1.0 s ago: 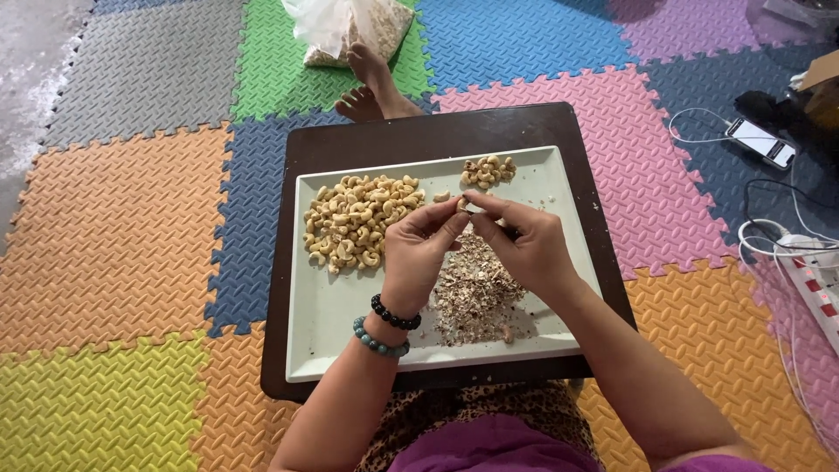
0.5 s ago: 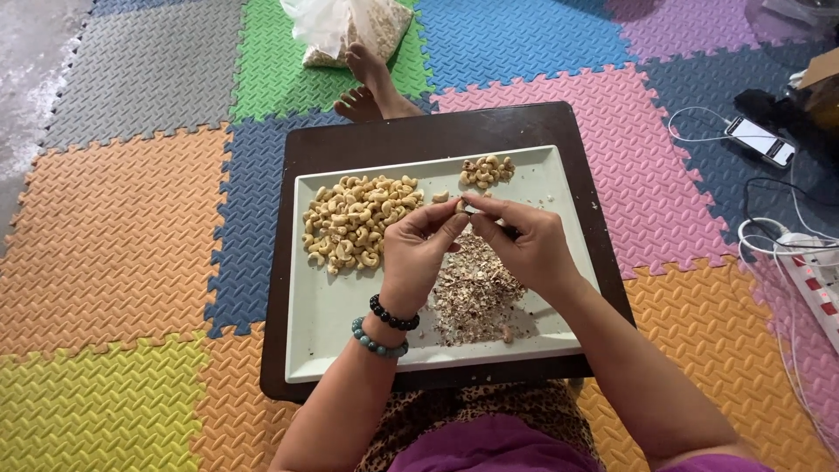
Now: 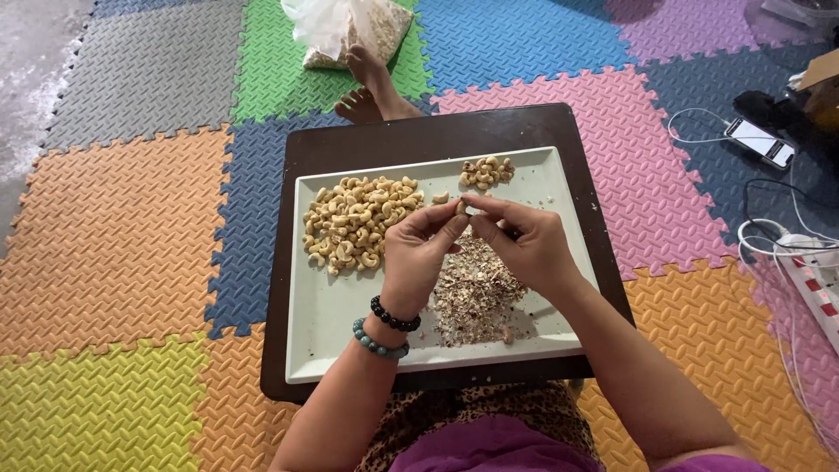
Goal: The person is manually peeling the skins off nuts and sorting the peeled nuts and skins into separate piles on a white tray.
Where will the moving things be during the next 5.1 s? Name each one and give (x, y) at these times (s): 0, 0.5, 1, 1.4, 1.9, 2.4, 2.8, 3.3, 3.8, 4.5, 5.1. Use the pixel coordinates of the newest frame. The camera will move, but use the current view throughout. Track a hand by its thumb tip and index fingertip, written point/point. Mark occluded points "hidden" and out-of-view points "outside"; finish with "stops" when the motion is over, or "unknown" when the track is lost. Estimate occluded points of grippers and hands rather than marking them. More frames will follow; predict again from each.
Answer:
left hand: (465, 219)/(460, 205) (466, 218)/(460, 206) (466, 217)/(461, 201) (461, 217)/(459, 197) (463, 218)/(458, 199) (462, 218)/(458, 199) (464, 218)/(458, 202) (447, 206)/(454, 199) (449, 209)/(454, 195) (453, 217)/(458, 203) (450, 216)/(458, 207)

